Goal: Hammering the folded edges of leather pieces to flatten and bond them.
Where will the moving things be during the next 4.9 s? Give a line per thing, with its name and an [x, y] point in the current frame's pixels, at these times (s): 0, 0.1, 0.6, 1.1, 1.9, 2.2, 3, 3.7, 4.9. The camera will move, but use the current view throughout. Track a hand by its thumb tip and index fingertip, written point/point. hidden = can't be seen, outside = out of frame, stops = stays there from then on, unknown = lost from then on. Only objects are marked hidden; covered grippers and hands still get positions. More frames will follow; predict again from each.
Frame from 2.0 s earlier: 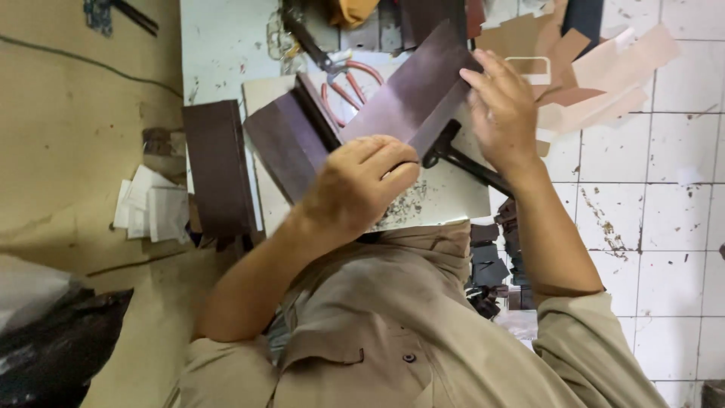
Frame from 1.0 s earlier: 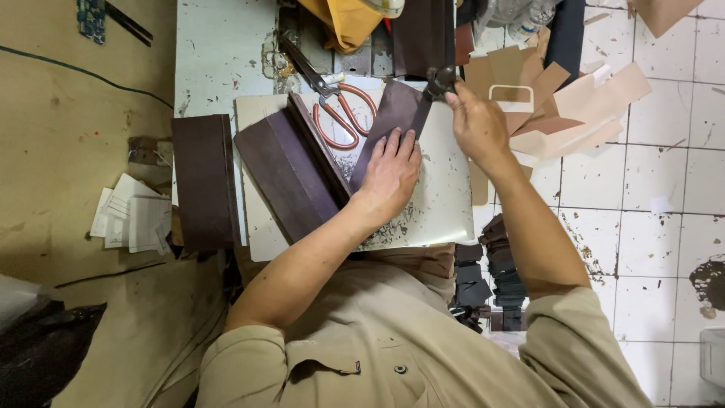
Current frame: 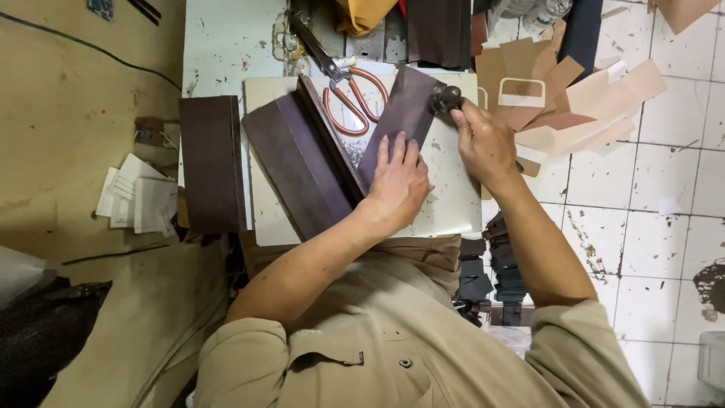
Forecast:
dark brown leather panel: [404, 119] [402, 119] [402, 123] [400, 127] [398, 129] [401, 130] [409, 130] [412, 129] [445, 8]
black ball-peen hammer: [458, 113] [455, 115] [451, 133] [444, 152] [431, 181] [428, 195] [437, 195] [461, 170] [461, 175]
stiff folded brown leather wallet body: [304, 156] [304, 156] [304, 156] [304, 156] [304, 156] [304, 156] [304, 156] [304, 156] [279, 147]
left hand: [430, 188]/[417, 160] [429, 189]/[416, 161] [429, 205]/[412, 178] [425, 215]/[407, 191] [416, 234]/[396, 211] [387, 173]/[383, 168] [404, 129]/[385, 106] [415, 140]/[410, 136] [374, 175]/[354, 140]
right hand: [457, 111]/[459, 114] [451, 114]/[455, 114] [448, 135]/[450, 121] [441, 154]/[440, 139] [426, 185]/[421, 170] [423, 199]/[417, 183] [429, 198]/[432, 182] [443, 160]/[447, 143] outside

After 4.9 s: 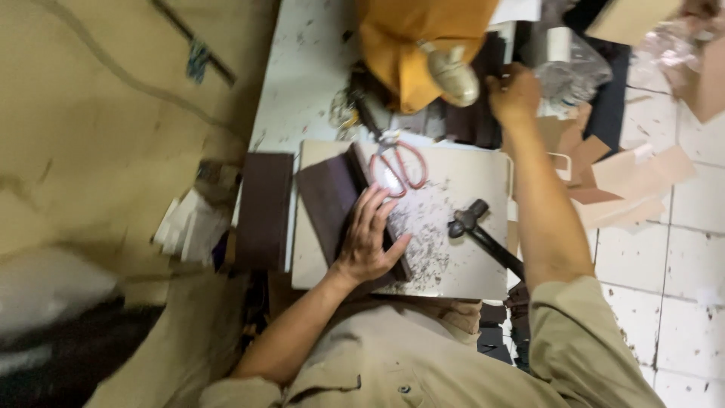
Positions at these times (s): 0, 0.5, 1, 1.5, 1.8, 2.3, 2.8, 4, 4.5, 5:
dark brown leather panel: [481, 96] [449, 130] stops
dark brown leather panel: [264, 211] [264, 211] [279, 219] [276, 217] [270, 222] [309, 224] [337, 221] [348, 230] stops
stiff folded brown leather wallet body: [344, 210] [298, 240] [272, 286] [329, 238] [349, 225] [373, 217] [371, 213] [380, 215] stops
left hand: [409, 235]/[395, 202] [390, 214]/[385, 192] [287, 165]/[285, 143] [285, 165]/[287, 149] [280, 167]/[277, 163] [318, 179]/[315, 159] [339, 166]/[339, 153] [346, 169]/[342, 158] stops
right hand: [490, 79]/[500, 75] [374, 340]/[380, 342] outside [350, 240]/[356, 224] [376, 229]/[380, 194] [392, 234]/[388, 197] [383, 242]/[387, 208] outside outside outside

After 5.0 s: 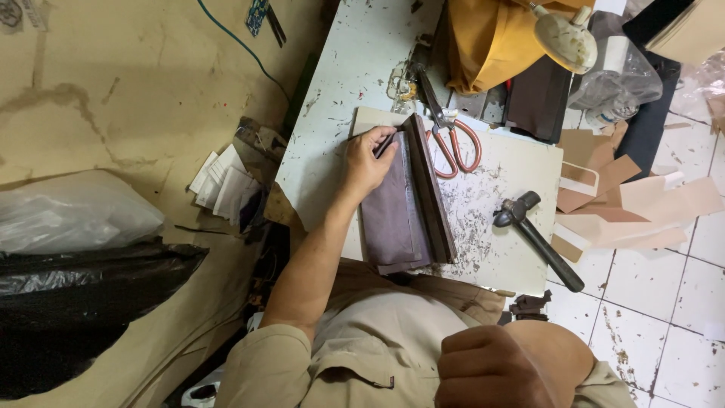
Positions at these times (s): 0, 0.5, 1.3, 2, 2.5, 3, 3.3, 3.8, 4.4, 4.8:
dark brown leather panel: [392, 204] [393, 207] [394, 212] [394, 212] [395, 212] [397, 222] [392, 220] [391, 218] [384, 197] [378, 196]
stiff folded brown leather wallet body: [424, 193] [423, 192] [422, 190] [420, 192] [421, 189] [421, 196] [421, 205] [420, 206] [412, 186] [400, 186]
right hand: outside [402, 337]/[404, 326] [415, 224]/[444, 181] [418, 226]/[441, 183] [420, 225]/[442, 183] [423, 229]/[441, 191] [424, 255]/[447, 215] [438, 249]/[443, 217] [469, 202]/[421, 180] [430, 194]/[405, 166]

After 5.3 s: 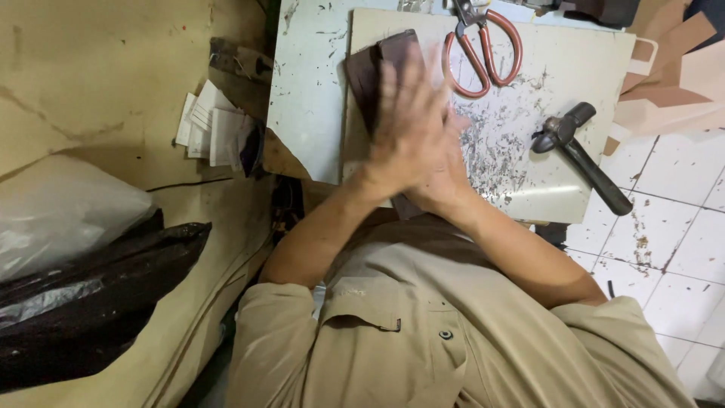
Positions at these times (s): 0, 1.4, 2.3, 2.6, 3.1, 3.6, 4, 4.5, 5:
dark brown leather panel: [368, 91] hidden [548, 125] [532, 122] [525, 114] [523, 112] [527, 114] [550, 125] [532, 122]
black ball-peen hammer: [579, 156] [579, 156] [594, 160] [661, 121] [627, 77] [614, 97] [599, 122] [572, 160] [544, 190]
stiff folded brown leather wallet body: [399, 102] [456, 152] [449, 107] stops
right hand: [404, 138]/[404, 110] [463, 154]/[470, 119] [575, 155]/[604, 118] [665, 121]/[653, 125] [632, 80]/[629, 78] [620, 100]/[608, 108] [601, 124]/[601, 119] [572, 158]/[574, 131] [544, 193]/[540, 168]

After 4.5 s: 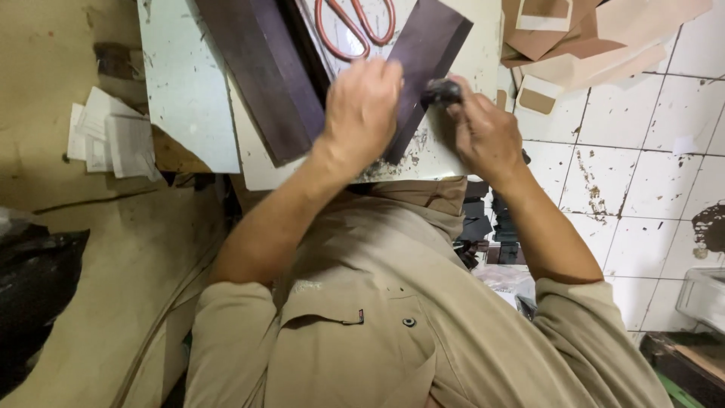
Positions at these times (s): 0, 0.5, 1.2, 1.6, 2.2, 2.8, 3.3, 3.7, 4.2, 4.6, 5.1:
dark brown leather panel: [421, 70] [420, 75] [418, 79] [411, 58] [415, 78] outside outside stops
black ball-peen hammer: [459, 105] [439, 139] [424, 177] [468, 134] [468, 125] [467, 116] stops
stiff folded brown leather wallet body: [270, 70] [270, 70] [270, 70] [270, 70] [270, 70] [253, 43] [239, 49] [255, 70] [222, 42] outside outside
left hand: [388, 78]/[391, 93] [402, 54]/[394, 33] [394, 64]/[401, 71] [404, 51]/[397, 51] [412, 75]/[404, 57] [356, 78]/[332, 34] [321, 56]/[293, 12] [255, 65]/[209, 35] [235, 95]/[210, 64] [192, 45]/[189, 29] [195, 11]/outside
right hand: [455, 102]/[452, 75] [437, 142]/[428, 117] [419, 178]/[408, 153] [448, 135]/[451, 106] [443, 64]/[445, 32] outside outside [321, 113]/[319, 88] [318, 71]/[312, 48] [262, 60]/outside outside

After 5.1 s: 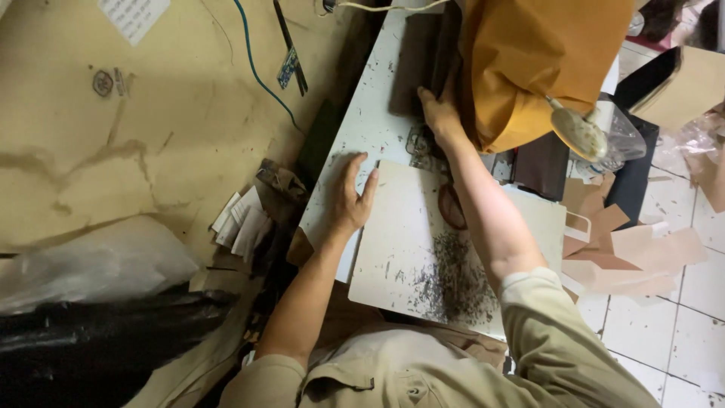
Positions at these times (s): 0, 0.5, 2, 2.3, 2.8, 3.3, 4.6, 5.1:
black ball-peen hammer: [540, 291] [540, 291] [414, 91] [415, 91] [411, 108] [411, 108] hidden hidden
stiff folded brown leather wallet body: [426, 59] [436, 51] [436, 51] [436, 51] [436, 51] [439, 56] [323, 311] outside
left hand: [375, 172]/[366, 154] [385, 177]/[372, 157] [400, 204]/[389, 174] [399, 200]/[390, 173] [404, 204]/[393, 176] [403, 203]/[391, 172] [274, 269]/[281, 246] outside
right hand: [421, 82]/[453, 69] [431, 157]/[443, 130] [404, 105]/[414, 62] [402, 118]/[411, 77] [441, 163]/[450, 154] [425, 86]/[460, 70] [409, 328]/[391, 281] [307, 380]/[275, 364]

